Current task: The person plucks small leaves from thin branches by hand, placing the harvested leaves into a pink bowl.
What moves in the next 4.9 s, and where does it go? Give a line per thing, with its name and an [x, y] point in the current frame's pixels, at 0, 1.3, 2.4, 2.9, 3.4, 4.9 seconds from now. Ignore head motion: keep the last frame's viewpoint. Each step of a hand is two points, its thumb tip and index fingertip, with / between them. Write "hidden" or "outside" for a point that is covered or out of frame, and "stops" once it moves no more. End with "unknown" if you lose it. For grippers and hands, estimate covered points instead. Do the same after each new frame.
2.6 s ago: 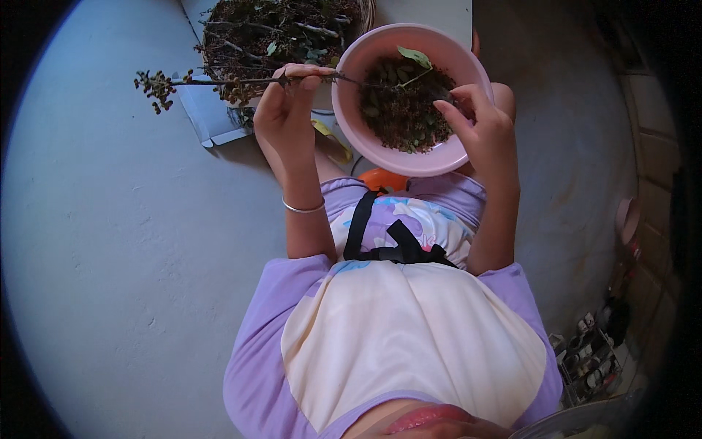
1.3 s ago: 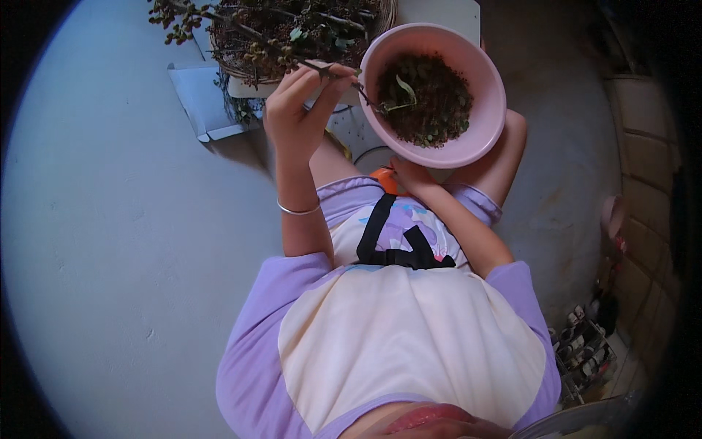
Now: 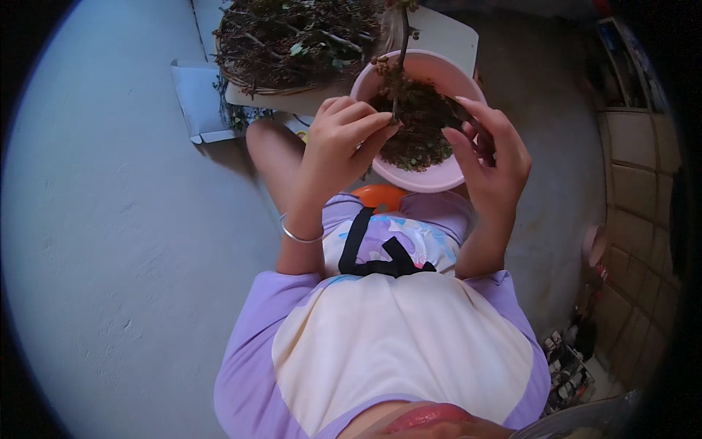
thin branch with peppercorn clusters: [398, 88] [452, 130] [448, 133] [445, 131] stops
left hand: [384, 134]/[389, 120] [427, 169]/[433, 157] [427, 169]/[430, 157] [431, 162]/[431, 152] [430, 157]/[428, 148] [428, 152]/[430, 146]
right hand: [447, 133]/[462, 106] [484, 149]/[490, 131] [478, 146]/[482, 129] [466, 136]/[472, 124] [455, 133]/[465, 120] [462, 129]/[470, 126]

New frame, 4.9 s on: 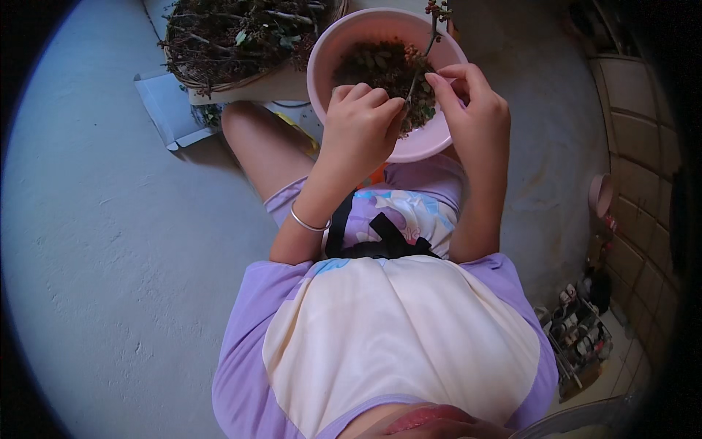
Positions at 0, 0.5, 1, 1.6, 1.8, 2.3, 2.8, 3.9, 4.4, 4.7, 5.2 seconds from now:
thin branch with peppercorn clusters: [414, 82] [413, 82] [409, 82] [406, 77] [405, 76] [405, 77] [401, 76] [407, 68] stops
left hand: [399, 114]/[400, 107] [397, 113]/[398, 106] [395, 114]/[396, 106] [397, 112]/[396, 102] [395, 113]/[395, 102] [395, 110]/[395, 102] [396, 107]/[394, 99] [391, 104]/[393, 94] [384, 105]/[388, 90] [389, 102]/[391, 94] [392, 100]/[391, 92]
right hand: [433, 82]/[443, 77] [432, 81]/[447, 73] [428, 77]/[448, 71] [424, 70]/[434, 68] [423, 71]/[428, 70] [419, 72]/[424, 70] [418, 69]/[418, 67] [430, 77]/[444, 62] [430, 72]/[442, 62] [435, 69]/[446, 58] [430, 85]/[434, 78]

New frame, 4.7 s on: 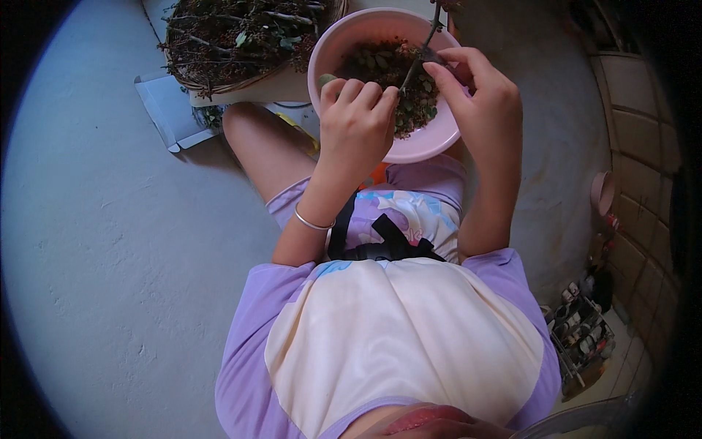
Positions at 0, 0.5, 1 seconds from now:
right hand: [437, 69]/[448, 58] [432, 85]/[436, 78] [425, 78]/[418, 78]

